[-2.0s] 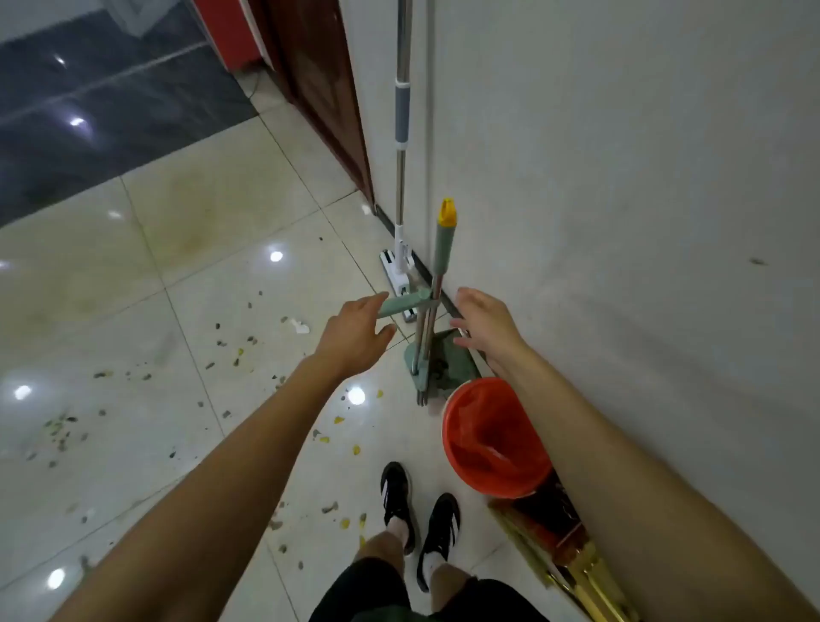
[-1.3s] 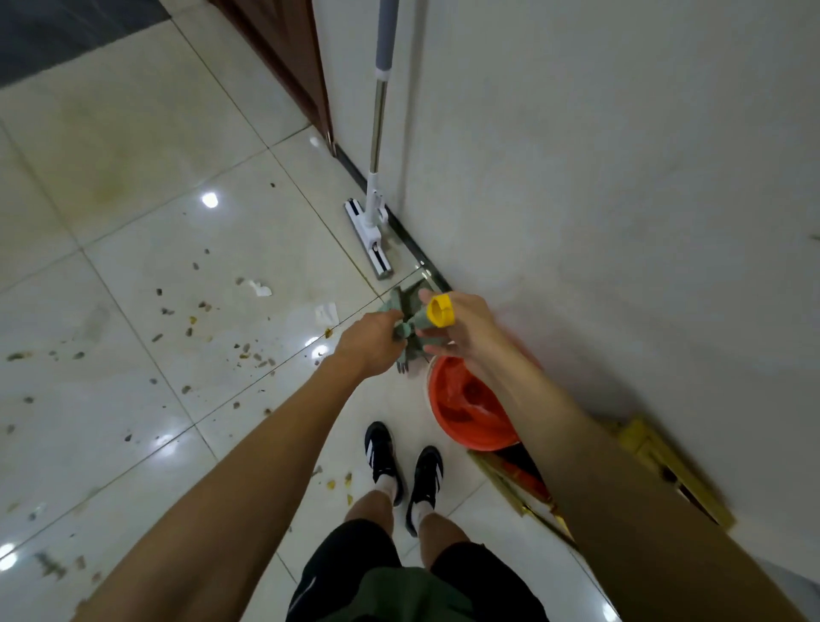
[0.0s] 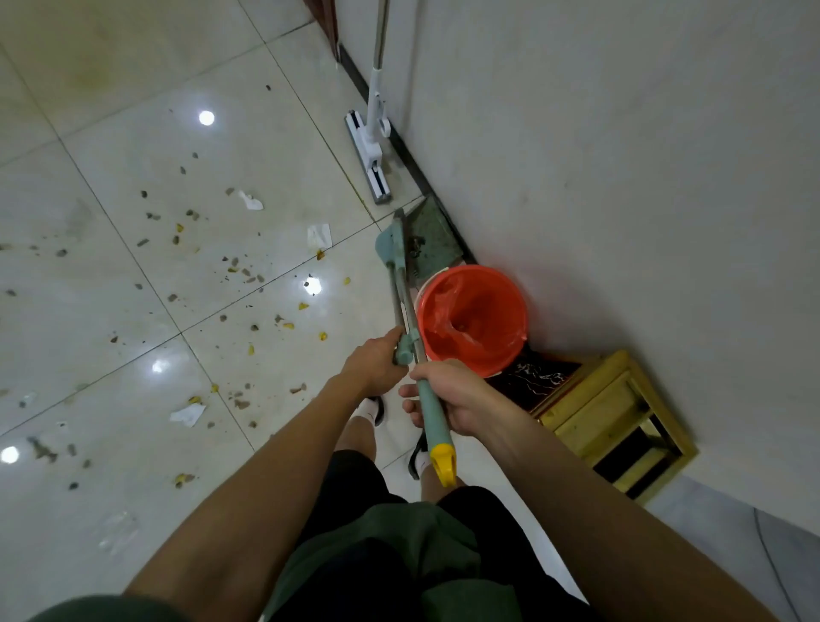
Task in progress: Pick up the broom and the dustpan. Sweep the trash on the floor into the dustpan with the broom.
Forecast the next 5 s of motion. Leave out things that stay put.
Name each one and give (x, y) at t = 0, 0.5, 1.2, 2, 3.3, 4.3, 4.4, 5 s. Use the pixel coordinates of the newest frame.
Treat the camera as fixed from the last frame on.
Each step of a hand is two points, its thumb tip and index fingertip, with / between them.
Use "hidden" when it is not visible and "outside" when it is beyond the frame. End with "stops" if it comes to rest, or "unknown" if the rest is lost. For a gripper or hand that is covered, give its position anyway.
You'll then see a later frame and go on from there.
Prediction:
green broom with yellow-tipped handle: (411, 321) (446, 327) (436, 346) (229, 482) outside outside outside outside
green long-handled dustpan: (415, 254) (430, 261) (362, 288) (218, 517) outside outside outside outside
left hand: (405, 366)/(404, 332) (430, 370)/(431, 337) (403, 407)/(396, 373) outside/(211, 584) outside outside outside outside
right hand: (413, 378)/(409, 380) (461, 389)/(460, 394) (509, 427)/(498, 416) (348, 533)/(343, 521) outside outside outside outside

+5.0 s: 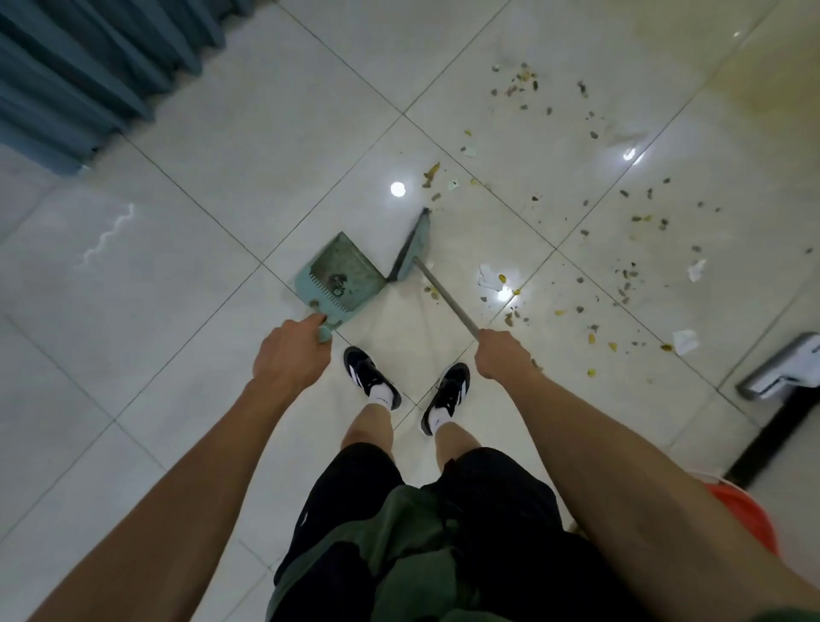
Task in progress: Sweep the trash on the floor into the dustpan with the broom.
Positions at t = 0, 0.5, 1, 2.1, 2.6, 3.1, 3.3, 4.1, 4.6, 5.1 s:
green broom with yellow-tipped handle: (443, 292) (514, 313) (482, 247) (406, 158) (463, 259) (473, 215) (461, 155) (447, 78) (473, 178) (494, 133)
green long-handled dustpan: (338, 282) (415, 292) (385, 240) (313, 84) (371, 153) (379, 113) (368, 67) outside (407, 67) (436, 49)
scattered peel and shell scraps: (564, 231) (564, 231) (564, 231) (541, 196) (562, 236) (568, 230) (568, 230) (565, 196) (564, 231) (585, 282)
left hand: (323, 332)/(321, 322) (384, 334)/(391, 315) (349, 272)/(354, 257) (277, 122)/(290, 119) (320, 172)/(341, 166) (331, 134)/(343, 131) (323, 86)/(339, 84) outside/(353, 0) (370, 66)/(380, 68) (385, 38)/(394, 44)
right hand: (489, 349)/(486, 343) (547, 384)/(545, 372) (513, 316)/(514, 315) (417, 218)/(420, 218) (467, 327)/(469, 323) (461, 295)/(466, 290) (454, 231)/(456, 228) (439, 132)/(444, 139) (452, 236)/(454, 238) (461, 195)/(465, 199)

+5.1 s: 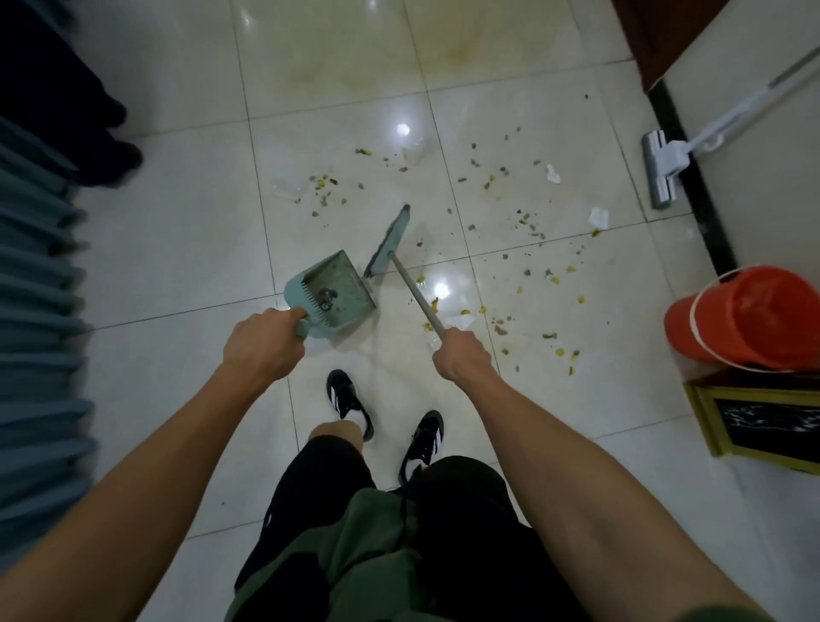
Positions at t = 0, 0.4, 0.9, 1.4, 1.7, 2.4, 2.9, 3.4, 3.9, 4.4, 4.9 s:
green broom with yellow-tipped handle: (415, 291) (320, 218) (243, 157) (231, 110) (255, 122) (328, 194) (400, 225) (401, 195) (304, 87) (266, 65) (337, 98)
green long-handled dustpan: (329, 296) (221, 236) (149, 167) (151, 112) (168, 112) (216, 143) (298, 166) (306, 149) (215, 67) (176, 33) (243, 46)
scattered peel and shell scraps: (487, 250) (487, 250) (487, 250) (487, 250) (366, 93) (404, 162) (461, 191) (496, 248) (496, 248) (496, 248) (421, 104)
left hand: (293, 331)/(298, 323) (201, 264)/(209, 254) (130, 198)/(138, 190) (132, 143)/(139, 138) (143, 133)/(151, 132) (189, 161)/(201, 155) (272, 173)/(277, 174) (277, 154)/(284, 156) (187, 71)/(197, 73) (148, 36)/(157, 37) (211, 49)/(218, 51)
right hand: (447, 352)/(447, 346) (364, 272)/(367, 268) (288, 192)/(291, 196) (266, 135)/(272, 139) (291, 153)/(297, 156) (353, 241)/(360, 242) (424, 275)/(428, 274) (423, 262)/(427, 260) (328, 138)/(333, 141) (289, 103)/(295, 107) (350, 141)/(356, 143)

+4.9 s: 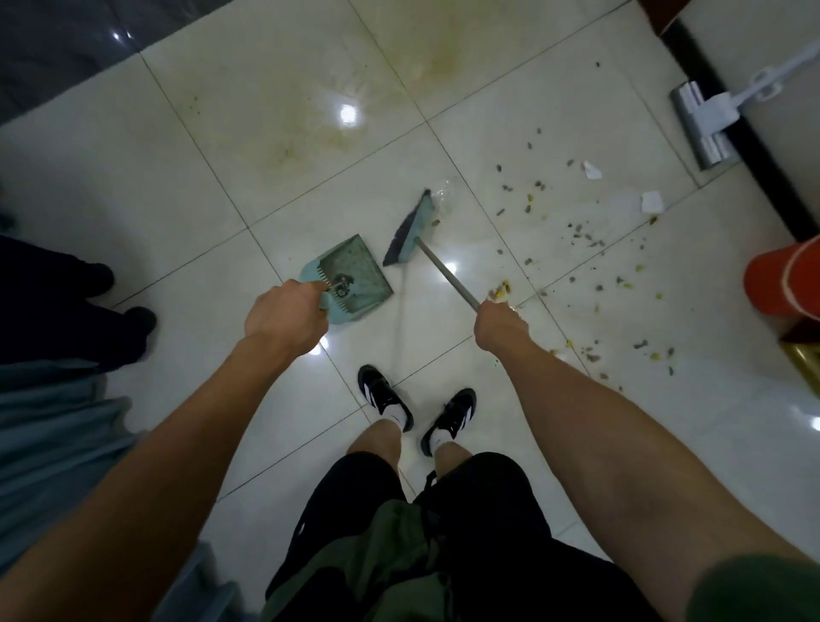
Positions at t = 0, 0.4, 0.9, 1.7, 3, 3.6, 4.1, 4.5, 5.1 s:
green broom with yellow-tipped handle: (445, 272) (538, 326) (591, 363) (512, 168) (585, 313) (618, 275) (580, 115) (577, 43) outside
green long-handled dustpan: (346, 281) (442, 314) (513, 334) (429, 145) (539, 225) (563, 199) (513, 38) outside outside
scattered peel and shell scraps: (564, 263) (607, 304) (645, 328) (601, 204) (641, 297) (573, 295) stops
left hand: (318, 307)/(317, 297) (414, 328)/(416, 314) (487, 334)/(488, 323) (398, 153)/(399, 149) (510, 230)/(511, 228) (531, 197)/(536, 194) (481, 23)/(483, 28) outside outside
right hand: (489, 327)/(487, 318) (573, 390)/(569, 384) (614, 433)/(613, 422) (533, 235)/(532, 234) (584, 383)/(583, 376) (609, 355)/(611, 348) (584, 182)/(582, 182) (586, 104)/(581, 113) (610, 52)/(605, 58)

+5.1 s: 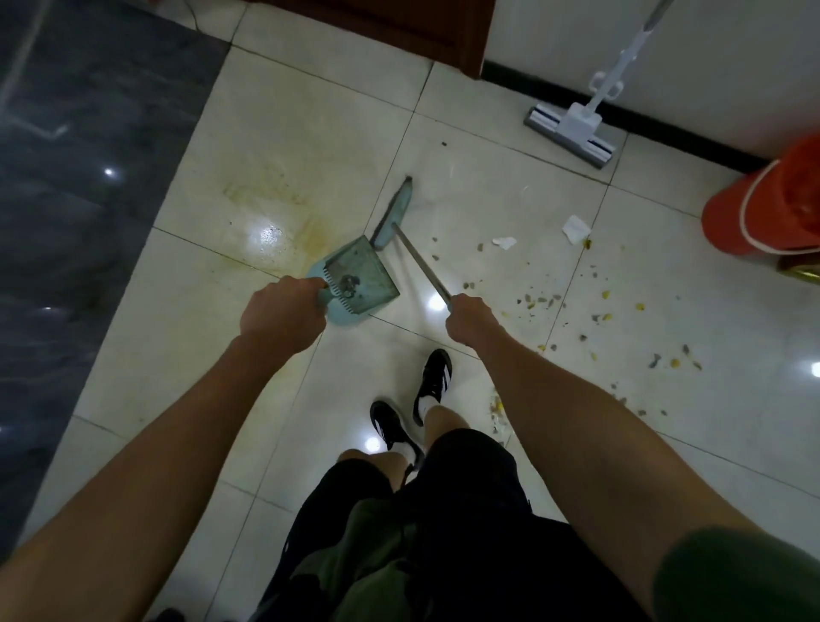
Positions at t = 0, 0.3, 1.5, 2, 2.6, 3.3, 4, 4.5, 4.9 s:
green broom with yellow-tipped handle: (420, 262) (450, 290) (571, 478) (559, 376) (492, 165) (505, 170) (592, 325) (612, 422) (640, 389)
green long-handled dustpan: (354, 282) (366, 287) (502, 448) (479, 361) (421, 170) (427, 142) (519, 257) (560, 333) (581, 326)
scattered peel and shell scraps: (564, 333) (560, 338) (605, 441) (595, 407) (596, 312) (596, 312) (603, 376) (598, 408) (601, 400)
square white paper scrap: (575, 230) (575, 230) (575, 230) (575, 230) (575, 230) (575, 230) (642, 245) (676, 353) (608, 314)
left hand: (320, 301)/(317, 300) (337, 305)/(336, 299) (471, 441)/(476, 431) (444, 362)/(450, 352) (380, 176)/(379, 182) (389, 147)/(385, 151) (485, 248)/(485, 247) (531, 314)/(535, 314) (556, 298)/(558, 298)
right hand: (458, 319)/(457, 312) (484, 352)/(483, 346) (569, 563)/(570, 553) (564, 471)/(562, 455) (492, 242)/(491, 240) (505, 239)/(506, 237) (585, 395)/(584, 396) (594, 499)/(594, 494) (606, 469)/(609, 466)

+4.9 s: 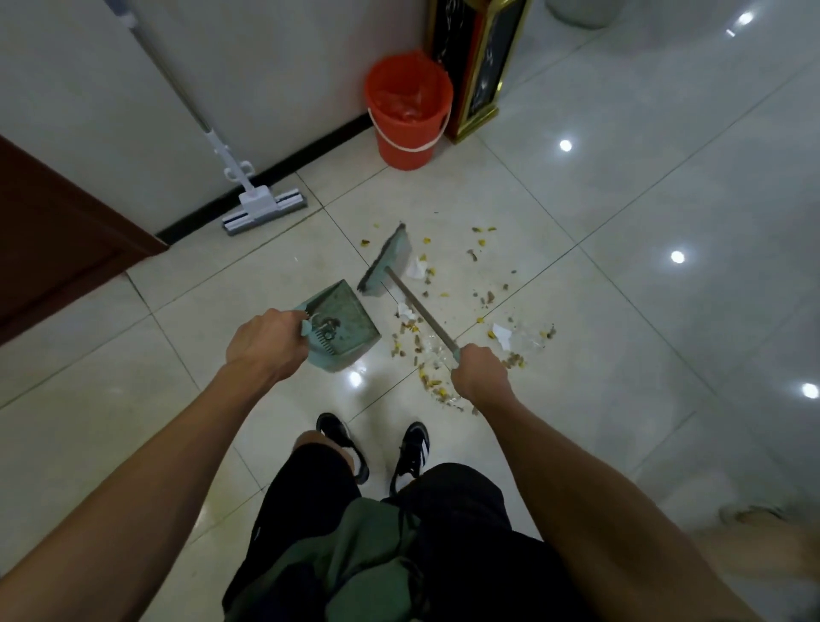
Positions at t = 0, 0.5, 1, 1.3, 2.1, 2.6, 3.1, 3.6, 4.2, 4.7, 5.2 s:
green broom with yellow-tipped handle: (419, 308) (340, 221) (332, 209) (375, 245) (433, 304) (425, 210) (426, 142) (428, 193) (416, 273) (434, 235) (486, 146)
green long-handled dustpan: (334, 327) (255, 235) (255, 204) (279, 221) (363, 274) (344, 182) (359, 107) (372, 118) (362, 187) (388, 149) (434, 82)
scattered peel and shell scraps: (455, 321) (440, 299) (440, 299) (444, 299) (461, 321) (465, 323) (465, 323) (462, 318) (455, 338) (462, 326) (462, 326)
square white paper scrap: (416, 268) (416, 268) (416, 268) (416, 268) (433, 291) (430, 287) (430, 287) (430, 287) (429, 294) stops
left hand: (297, 335)/(302, 331) (224, 252)/(228, 252) (227, 220)/(233, 218) (252, 240)/(261, 234) (326, 270)/(334, 266) (310, 186)/(316, 182) (326, 108)/(331, 109) (343, 122)/(354, 120) (332, 181)/(344, 182) (355, 145)/(369, 147) (409, 73)/(415, 79)
right hand: (463, 369)/(465, 364) (374, 275)/(375, 273) (360, 257)/(364, 258) (400, 298)/(404, 299) (445, 368)/(446, 364) (438, 280)/(437, 277) (421, 188)/(423, 193) (413, 243)/(419, 245) (398, 328)/(405, 330) (410, 299)/(415, 292) (453, 188)/(461, 192)

